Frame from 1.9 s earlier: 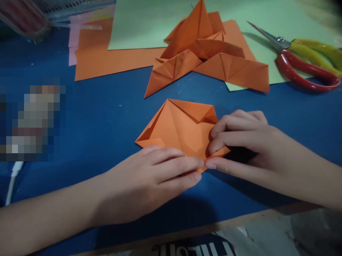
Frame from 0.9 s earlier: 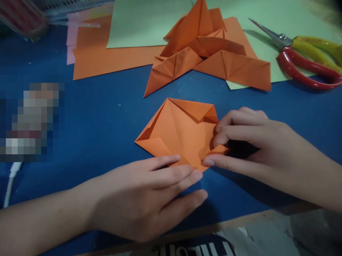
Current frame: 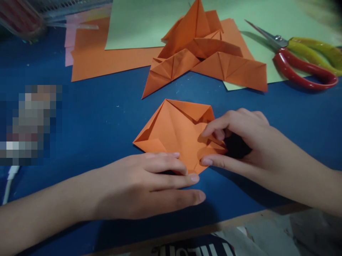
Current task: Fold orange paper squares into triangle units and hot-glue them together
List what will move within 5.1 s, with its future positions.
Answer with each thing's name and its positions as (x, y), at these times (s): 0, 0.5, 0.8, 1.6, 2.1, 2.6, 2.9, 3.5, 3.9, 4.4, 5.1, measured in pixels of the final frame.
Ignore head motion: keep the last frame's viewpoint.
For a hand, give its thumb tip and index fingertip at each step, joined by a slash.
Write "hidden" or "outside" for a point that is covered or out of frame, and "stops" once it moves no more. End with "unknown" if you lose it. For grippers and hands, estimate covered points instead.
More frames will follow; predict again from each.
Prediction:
left hand: (179, 195)/(202, 197) (182, 199)/(198, 197) (179, 195)/(198, 197) (183, 177)/(190, 181) (185, 178)/(178, 186) (182, 177)/(182, 183) (182, 183)/(186, 186) (184, 181)/(188, 185) (181, 181)/(186, 183) (184, 183)/(189, 183) (167, 168)/(177, 180)
right hand: (199, 156)/(205, 143) (200, 153)/(215, 144) (209, 147)/(219, 150) (206, 148)/(198, 159) (201, 149)/(193, 160) (207, 159)/(196, 172) (212, 158)/(197, 172) (226, 158)/(199, 175) (213, 156)/(196, 164) (205, 152)/(194, 162) (210, 170)/(196, 179)

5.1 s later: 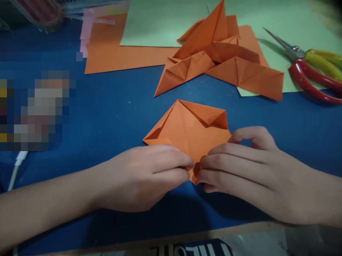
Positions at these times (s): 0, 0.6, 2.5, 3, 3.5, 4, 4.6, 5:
right hand: (222, 174)/(204, 182) (227, 172)/(204, 184) (204, 158)/(199, 167) unknown

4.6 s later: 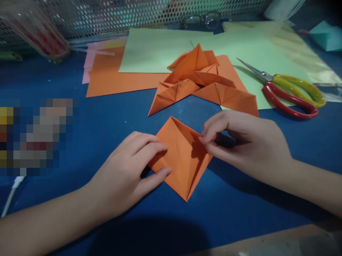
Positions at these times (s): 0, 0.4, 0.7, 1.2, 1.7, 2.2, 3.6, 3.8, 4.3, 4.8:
orange folded paper triangle unit: (182, 156) (181, 158) (181, 159) (180, 159) (178, 151) (178, 139) (176, 143) (175, 144) stops
left hand: (165, 160)/(165, 152) (166, 161)/(167, 157) (166, 162)/(162, 164) (172, 179)/(159, 168) (160, 180)/(166, 172) (154, 150)/(155, 152) (156, 151)/(171, 129) (155, 148)/(165, 144) (137, 158)/(158, 147) (128, 156)/(155, 149)
right hand: (207, 136)/(210, 144) (202, 142)/(200, 152) (204, 158)/(204, 152) (211, 172)/(202, 161) (214, 157)/(201, 157) (212, 147)/(209, 152) (206, 146)/(183, 137) (205, 149)/(183, 145) (209, 146)/(182, 147) (215, 143)/(189, 152)

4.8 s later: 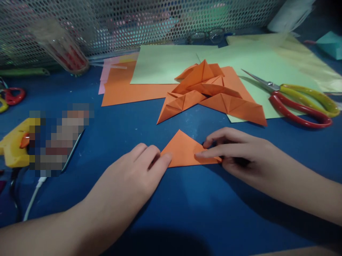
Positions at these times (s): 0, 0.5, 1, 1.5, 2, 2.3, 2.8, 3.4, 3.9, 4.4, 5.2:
orange folded paper triangle unit: (183, 151) (184, 152) (185, 155) (189, 165) (190, 168) (192, 168) (194, 167) (192, 169) (193, 176) stops
left hand: (141, 162)/(164, 155) (171, 165)/(173, 149) (164, 162)/(177, 157) (168, 157)/(167, 150) (180, 174)/(175, 164) (168, 173)/(184, 175) (178, 175)/(176, 174) (176, 173)/(175, 180) (176, 169)/(186, 165) (178, 174)/(186, 164) (184, 172)/(171, 183)
right hand: (223, 151)/(198, 159) (212, 163)/(196, 146) (219, 157)/(202, 154) (231, 160)/(209, 150) (211, 174)/(201, 162) (214, 170)/(202, 175) (211, 176)/(206, 172) (211, 176)/(207, 175) (206, 169)/(210, 177) (204, 169)/(204, 173) (204, 175)/(207, 179)

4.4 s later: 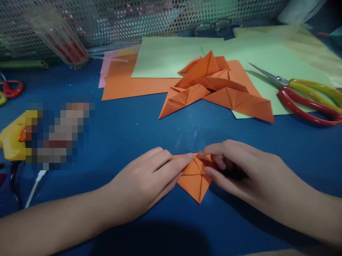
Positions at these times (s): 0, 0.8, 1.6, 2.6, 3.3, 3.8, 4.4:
left hand: (180, 170)/(189, 160) (187, 167)/(173, 179) (181, 168)/(178, 173) (180, 170)/(182, 166) (177, 174)/(188, 164) (182, 170)/(189, 163) (176, 180)/(181, 178)
right hand: (207, 166)/(207, 169) (207, 171)/(210, 176) (204, 163)/(214, 178) (205, 162)/(217, 175) (207, 166)/(196, 162) (211, 164)/(200, 166) (203, 167)/(204, 165)

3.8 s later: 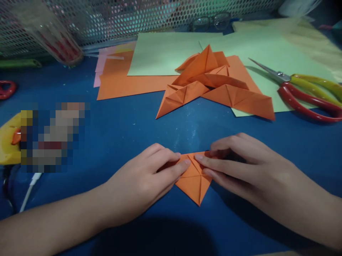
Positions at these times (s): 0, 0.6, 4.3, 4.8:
left hand: (180, 173)/(188, 164) (173, 183)/(180, 180) unknown
right hand: (210, 166)/(199, 167) (202, 169)/(203, 166) unknown

